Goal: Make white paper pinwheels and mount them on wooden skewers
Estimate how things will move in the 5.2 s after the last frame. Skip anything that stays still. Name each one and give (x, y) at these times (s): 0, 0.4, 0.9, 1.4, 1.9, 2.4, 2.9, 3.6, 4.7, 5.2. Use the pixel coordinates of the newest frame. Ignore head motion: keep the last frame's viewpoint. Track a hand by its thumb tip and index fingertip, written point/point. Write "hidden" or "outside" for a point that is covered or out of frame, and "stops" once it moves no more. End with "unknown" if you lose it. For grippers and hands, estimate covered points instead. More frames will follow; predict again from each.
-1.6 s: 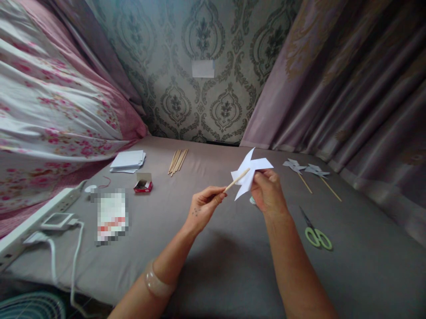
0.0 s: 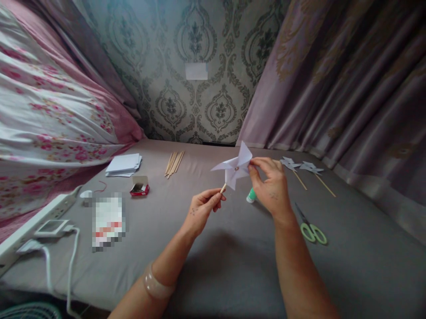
white paper pinwheel on a wooden skewer: (236, 169) (230, 166) (224, 168) (221, 167) (223, 168) (220, 167) (227, 171) (217, 168) (210, 166) (208, 163)
left hand: (222, 195)/(225, 192) (220, 193)/(222, 189) (220, 194)/(220, 191) (219, 192)/(219, 190) (221, 193)/(220, 192) (219, 193)/(218, 191) (221, 196)/(221, 194) (216, 192)/(216, 190) (216, 192)/(215, 189) (219, 190)/(214, 186)
right hand: (251, 167)/(245, 163) (231, 195)/(229, 202) (249, 173)/(240, 161) (244, 177)/(235, 168) (243, 177)/(238, 164) (237, 207)/(224, 206) (256, 180)/(244, 163) (234, 215)/(219, 213) (230, 197)/(225, 201) (220, 216)/(217, 216)

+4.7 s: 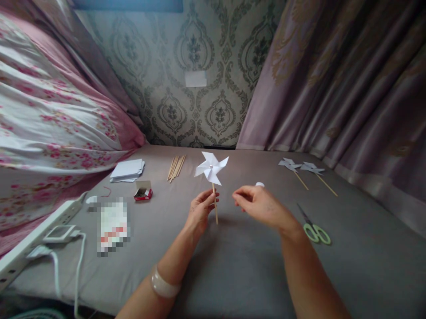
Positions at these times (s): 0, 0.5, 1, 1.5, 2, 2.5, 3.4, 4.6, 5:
white paper pinwheel on a wooden skewer: (212, 169) (207, 167) (255, 138) (275, 154) (272, 159) stops
left hand: (218, 194)/(217, 192) (220, 193)/(216, 189) (223, 195)/(220, 195) (223, 197)/(220, 198) stops
right hand: (232, 199)/(227, 203) (223, 219)/(219, 218) (263, 194)/(259, 195) (286, 190)/(283, 190) (282, 186)/(281, 186) (283, 182)/(282, 182) stops

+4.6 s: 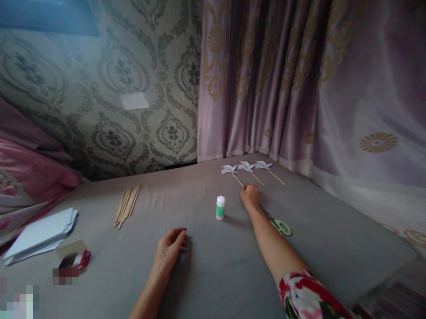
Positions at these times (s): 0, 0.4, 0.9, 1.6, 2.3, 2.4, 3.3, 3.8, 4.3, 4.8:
left hand: (187, 230)/(187, 231) (187, 231)/(187, 231) (186, 230)/(186, 230) (186, 233)/(185, 231) (186, 241)/(187, 240) (184, 244)/(187, 243) (154, 249)/(154, 251) (41, 250)/(49, 244) (64, 241)/(60, 231) (63, 237)/(59, 239)
right hand: (246, 188)/(245, 189) (246, 188)/(245, 189) (245, 187)/(246, 189) (245, 196)/(247, 192) (236, 212)/(233, 214) (237, 214)/(234, 216) (210, 247)/(221, 257) stops

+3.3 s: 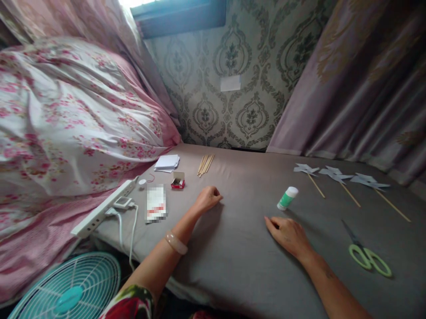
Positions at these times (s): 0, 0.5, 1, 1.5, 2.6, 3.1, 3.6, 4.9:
white square paper sheet: hidden hidden hidden (170, 159) (192, 154) (234, 174) (247, 206) (255, 204)
left hand: (221, 196)/(220, 198) (169, 166)/(171, 165) (173, 168)/(172, 162) (173, 166)/(172, 166) (186, 154)/(183, 161) (229, 173)/(227, 178) (245, 196)/(242, 206) (255, 212)/(253, 213)
right hand: (265, 219)/(273, 234) (265, 222)/(272, 234) (264, 220)/(273, 234) (263, 219)/(271, 233) (264, 218)/(269, 231) (266, 215)/(271, 230) (264, 213)/(268, 196) (271, 207)/(269, 213)

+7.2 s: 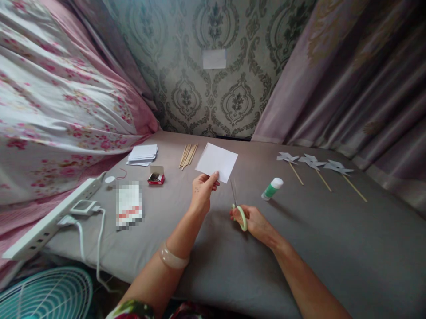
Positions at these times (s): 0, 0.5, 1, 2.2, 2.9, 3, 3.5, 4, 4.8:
white square paper sheet: (217, 162) (224, 168) (225, 168) (225, 168) (225, 167) (225, 167) (231, 170) stops
left hand: (220, 173)/(216, 180) (228, 177)/(224, 183) (229, 177)/(225, 183) (229, 177)/(225, 183) (229, 177)/(226, 183) (229, 177)/(225, 183) (235, 181)/(232, 187) (234, 181)/(231, 187) (233, 180)/(228, 187)

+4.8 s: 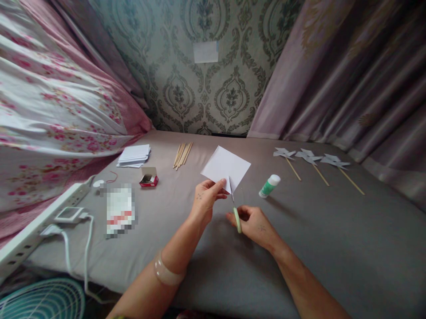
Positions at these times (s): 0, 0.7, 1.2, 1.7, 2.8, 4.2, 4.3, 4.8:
white square paper sheet: (226, 168) (232, 178) (241, 186) (252, 176) (220, 164) stops
scissors with light green handles: (235, 207) (269, 186) (266, 191) (275, 190) (237, 209) (238, 206) stops
left hand: (228, 180)/(224, 186) (227, 188)/(227, 183) (229, 190)/(229, 188) (244, 192)/(239, 194) (227, 179)/(222, 184) (231, 181)/(226, 186) stops
right hand: (225, 216)/(231, 221) (257, 188)/(258, 197) (251, 195)/(259, 205) (259, 191)/(263, 201) (228, 215)/(237, 224) (229, 214)/(240, 221) (228, 214)/(240, 221) (229, 213)/(244, 222)

